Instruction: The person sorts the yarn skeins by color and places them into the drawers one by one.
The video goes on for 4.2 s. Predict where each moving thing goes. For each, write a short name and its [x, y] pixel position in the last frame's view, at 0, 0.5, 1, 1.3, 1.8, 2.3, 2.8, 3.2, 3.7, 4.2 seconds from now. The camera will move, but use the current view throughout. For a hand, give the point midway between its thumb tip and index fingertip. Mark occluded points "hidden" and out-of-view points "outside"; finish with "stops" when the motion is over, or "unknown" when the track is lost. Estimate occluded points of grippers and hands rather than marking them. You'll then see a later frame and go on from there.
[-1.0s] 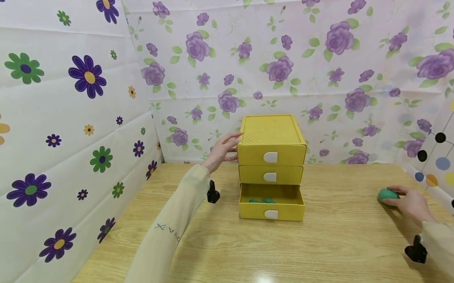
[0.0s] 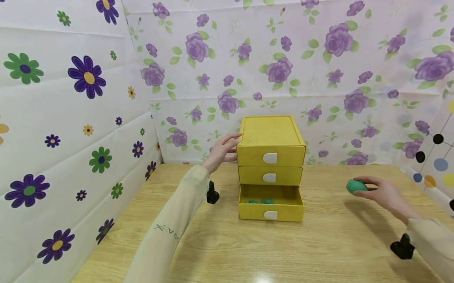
green yarn skein: [357, 187] [334, 187] [313, 188] [302, 190] [296, 191] [285, 203] stops
right hand: [348, 183] [326, 184] [305, 187] [295, 189] [289, 189] [289, 188] [281, 198] [276, 208] [272, 213] [271, 209]

